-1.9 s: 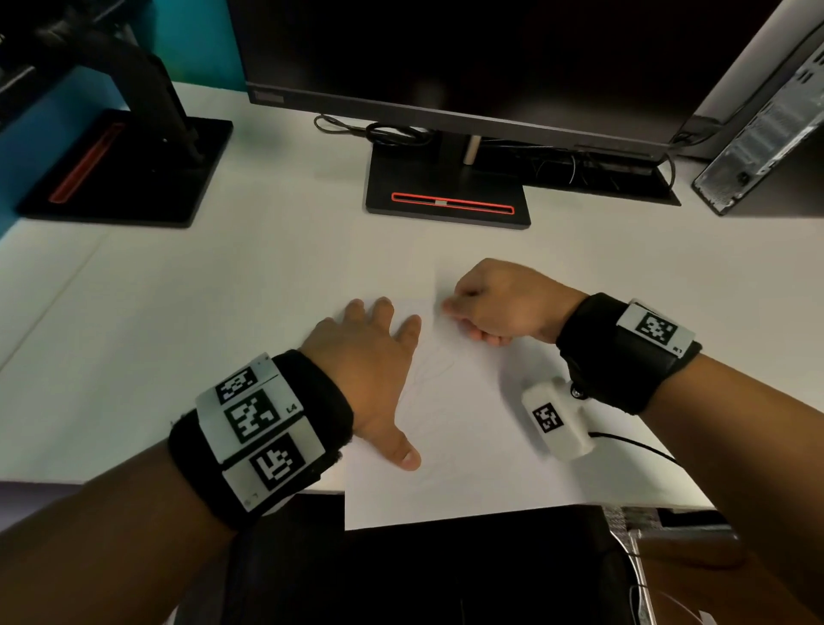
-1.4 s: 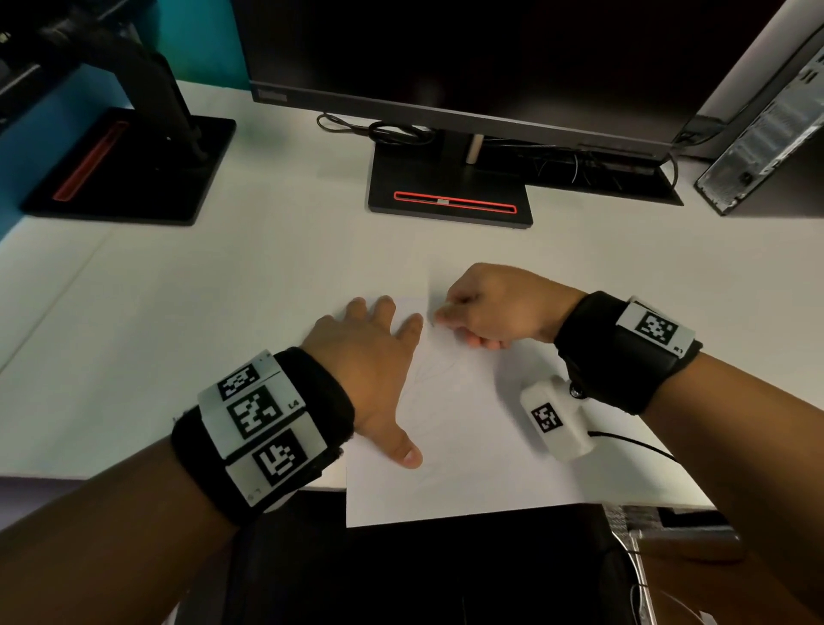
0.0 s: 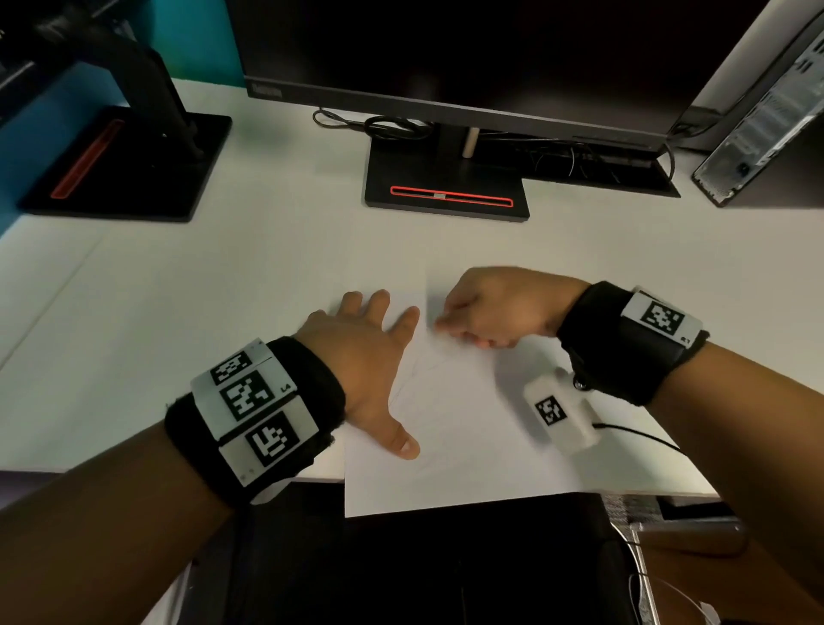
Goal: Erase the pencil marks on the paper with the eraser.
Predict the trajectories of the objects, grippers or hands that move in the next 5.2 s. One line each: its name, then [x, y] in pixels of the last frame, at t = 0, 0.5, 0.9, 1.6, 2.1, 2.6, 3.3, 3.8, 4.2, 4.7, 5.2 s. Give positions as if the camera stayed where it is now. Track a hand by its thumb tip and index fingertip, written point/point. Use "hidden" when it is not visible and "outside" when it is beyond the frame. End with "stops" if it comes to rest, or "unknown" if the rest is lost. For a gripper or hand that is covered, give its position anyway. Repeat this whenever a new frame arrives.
white sheet of paper: [456, 392] [456, 392] [456, 392] [456, 392] [456, 392] [456, 392] [456, 392] [456, 392] [456, 392] [456, 392] [470, 378]
small white eraser: hidden [432, 354] hidden hidden [446, 330] [435, 358] [436, 366] [452, 371] [447, 353] [436, 398] [469, 352]
left hand: [411, 453]/[410, 308] [411, 453]/[410, 308] [410, 453]/[409, 307] [411, 453]/[411, 307] [410, 454]/[410, 308] [412, 453]/[409, 307] [413, 455]/[420, 314] [416, 454]/[421, 315] [416, 454]/[423, 315] [419, 453]/[424, 314] [421, 428]/[434, 308]
right hand: [435, 323]/[464, 344] [435, 342]/[471, 360] [444, 323]/[478, 345] [449, 345]/[488, 362] [447, 318]/[483, 340] [439, 349]/[478, 364] [438, 364]/[475, 377] [452, 369]/[483, 368] [446, 358]/[473, 362] [434, 401]/[461, 403] [462, 358]/[499, 368]

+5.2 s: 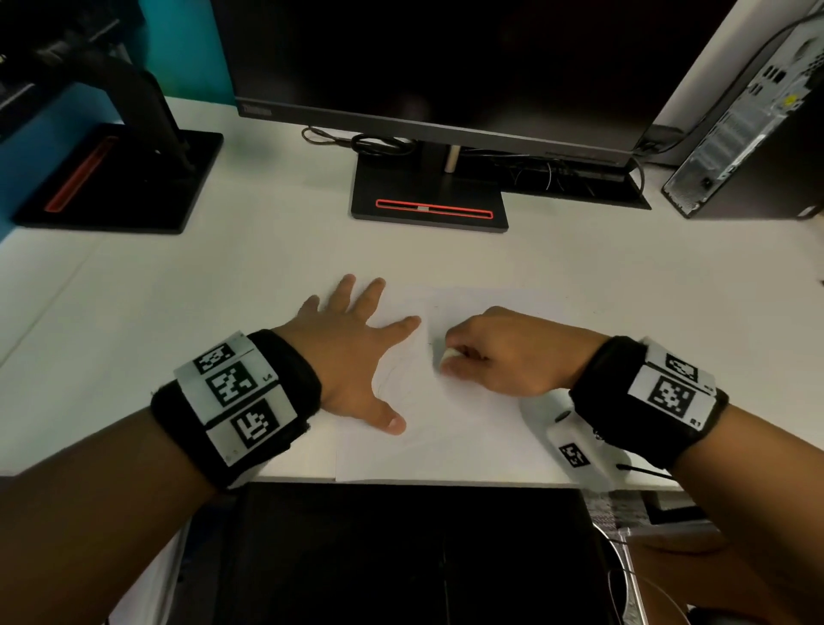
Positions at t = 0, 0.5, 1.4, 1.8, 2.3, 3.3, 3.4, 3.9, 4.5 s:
white sheet of paper: [451, 380] [450, 374] [450, 374] [450, 374] [450, 374] [455, 367] [455, 367] [455, 360] [457, 356]
small white eraser: [449, 356] [440, 368] [420, 404] [434, 429] [446, 387] [438, 385] [439, 377] [412, 413] hidden
left hand: [404, 429]/[416, 314] [396, 454]/[423, 335] [395, 456]/[420, 336] [395, 455]/[421, 335] [402, 453]/[421, 334] [415, 459]/[420, 331] [414, 456]/[419, 330] [420, 455]/[421, 328] [427, 455]/[417, 329]
right hand: [443, 361]/[477, 370] [433, 373]/[466, 381] [415, 410]/[442, 415] [428, 431]/[461, 433] [440, 390]/[474, 399] [430, 387]/[466, 399] [432, 377]/[469, 391] [412, 412]/[448, 428] [439, 365]/[482, 384]

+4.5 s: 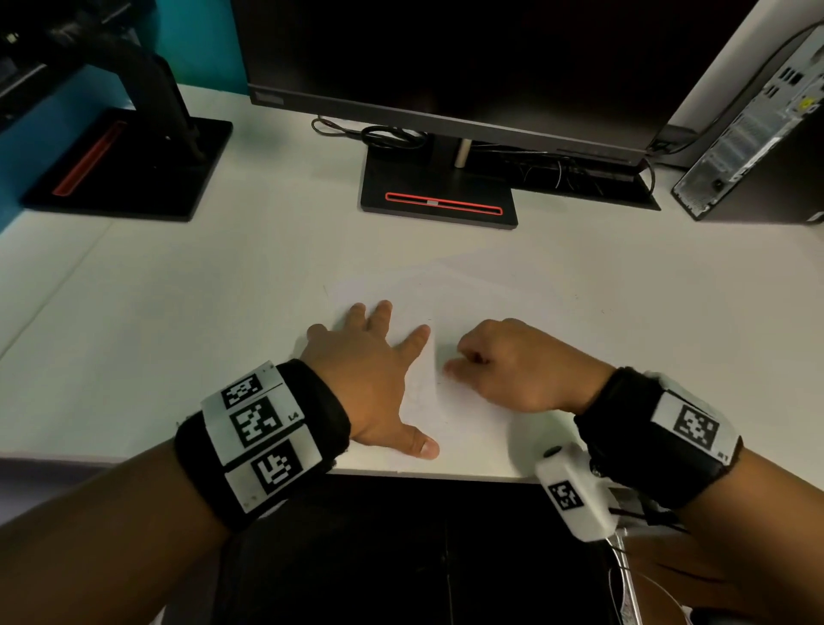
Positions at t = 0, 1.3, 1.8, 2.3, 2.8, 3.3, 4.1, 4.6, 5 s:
left hand: [434, 448]/[425, 323] [425, 451]/[424, 327] [426, 451]/[423, 327] [427, 449]/[391, 313] [428, 447]/[389, 313] [427, 445]/[383, 312] stops
right hand: [447, 359]/[491, 379] [422, 368]/[458, 394] [424, 361]/[462, 386] [415, 357]/[452, 379] [410, 358]/[449, 381] [406, 343]/[444, 365] [396, 349]/[439, 369] [424, 304]/[460, 326] [432, 325]/[472, 344]

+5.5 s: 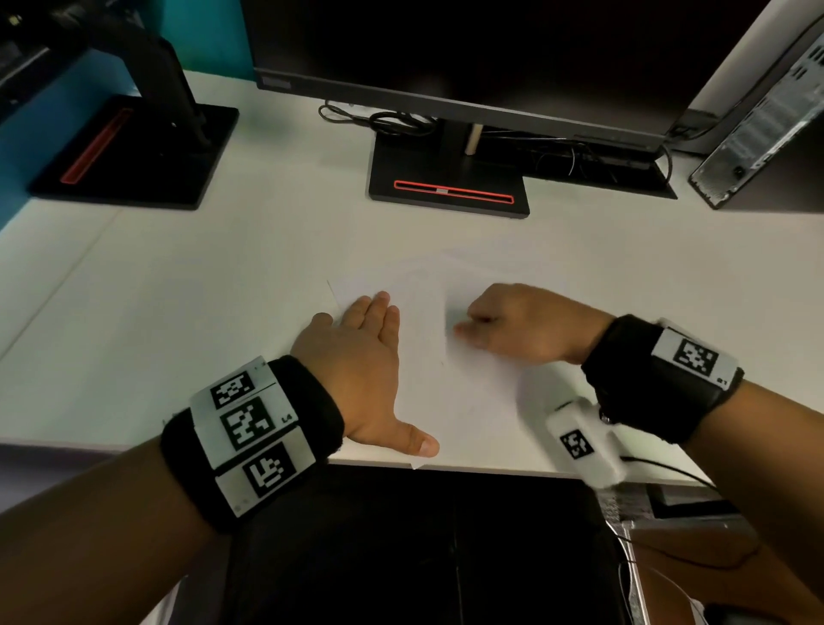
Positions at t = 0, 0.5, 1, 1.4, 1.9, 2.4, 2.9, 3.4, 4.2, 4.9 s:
white sheet of paper: [466, 348] [466, 348] [441, 345] stops
left hand: [436, 444]/[393, 304] [431, 433]/[394, 313] [409, 386]/[377, 278] [409, 384]/[378, 280] [410, 387]/[379, 283] [410, 386]/[378, 282] [412, 384]/[379, 281] [413, 382]/[378, 281] [409, 380]/[362, 275] [409, 380]/[362, 279]
right hand: [457, 324]/[500, 342] [478, 302]/[511, 322] [443, 292]/[480, 309] [439, 286]/[475, 305] [406, 328]/[445, 345] [403, 324]/[445, 341] [403, 305]/[442, 324] [392, 325]/[435, 338] [392, 289]/[430, 306] [379, 289]/[420, 300]

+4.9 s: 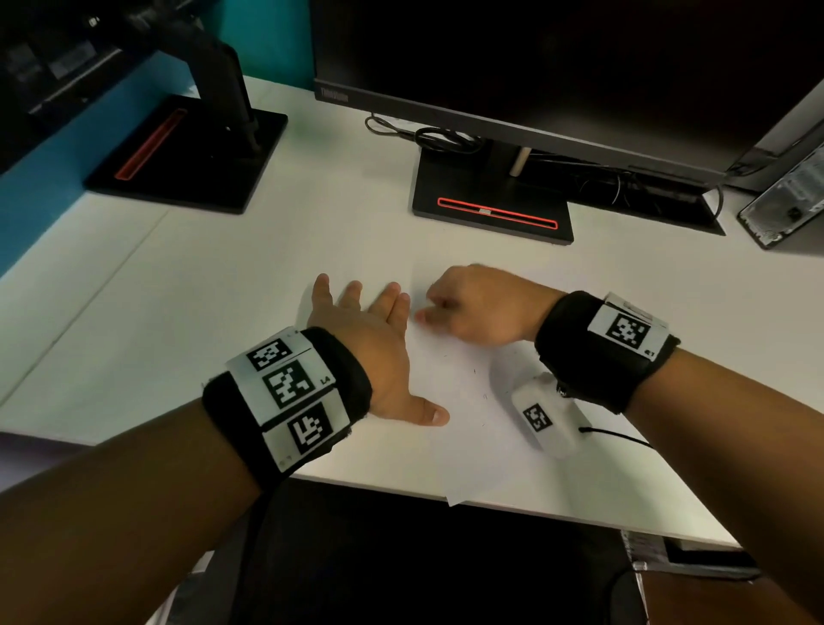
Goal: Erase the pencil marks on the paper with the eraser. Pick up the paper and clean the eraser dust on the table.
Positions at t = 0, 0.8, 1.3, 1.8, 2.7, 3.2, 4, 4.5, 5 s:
white sheet of paper: [479, 378] [479, 378] [479, 378] [479, 378] [479, 378] [479, 378] [479, 378] [500, 385] [521, 390]
left hand: [447, 407]/[401, 296] [449, 407]/[401, 294] [448, 408]/[400, 294] [448, 409]/[400, 296] [447, 413]/[403, 294] [445, 414]/[403, 293] [446, 412]/[403, 293] [449, 384]/[426, 310] [427, 313]/[418, 294]
right hand: [420, 309]/[462, 324] [447, 296]/[485, 320] [452, 315]/[495, 332] [461, 309]/[503, 327] [505, 294]/[536, 322] [458, 289]/[493, 316] [445, 300]/[479, 322] [584, 315]/[592, 339] [636, 320]/[644, 344]

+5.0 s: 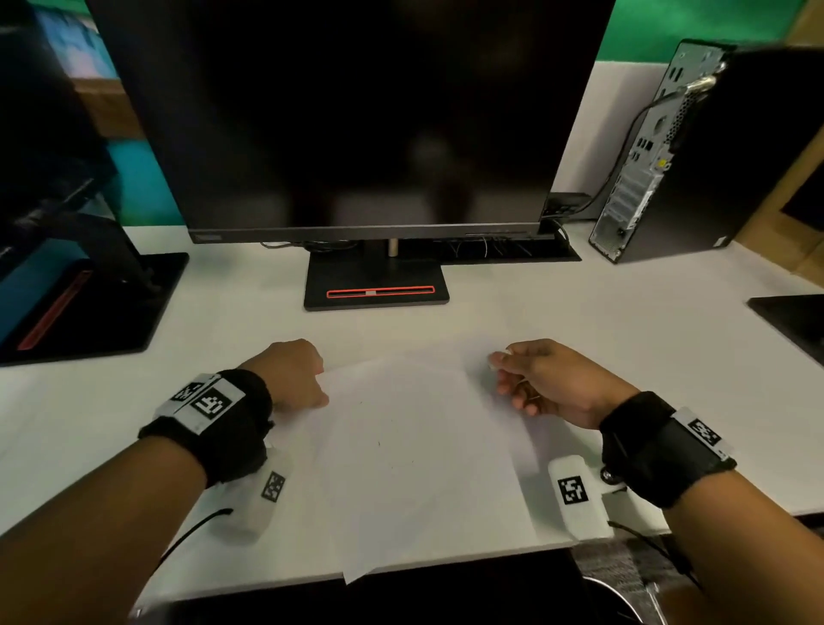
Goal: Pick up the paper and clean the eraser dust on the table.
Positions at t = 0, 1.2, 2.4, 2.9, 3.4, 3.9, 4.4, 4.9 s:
white sheet of paper: [415, 445] [471, 265] [249, 315] [146, 394] [141, 403] stops
small white eraser: hidden [578, 265] [287, 339] [171, 400] stops
left hand: [325, 397]/[315, 381] [356, 234]/[357, 229] [126, 334]/[128, 335] [3, 463]/outside unknown
right hand: [492, 357]/[503, 375] [580, 262]/[563, 268] [282, 342]/[322, 353] [187, 384]/[197, 393] unknown

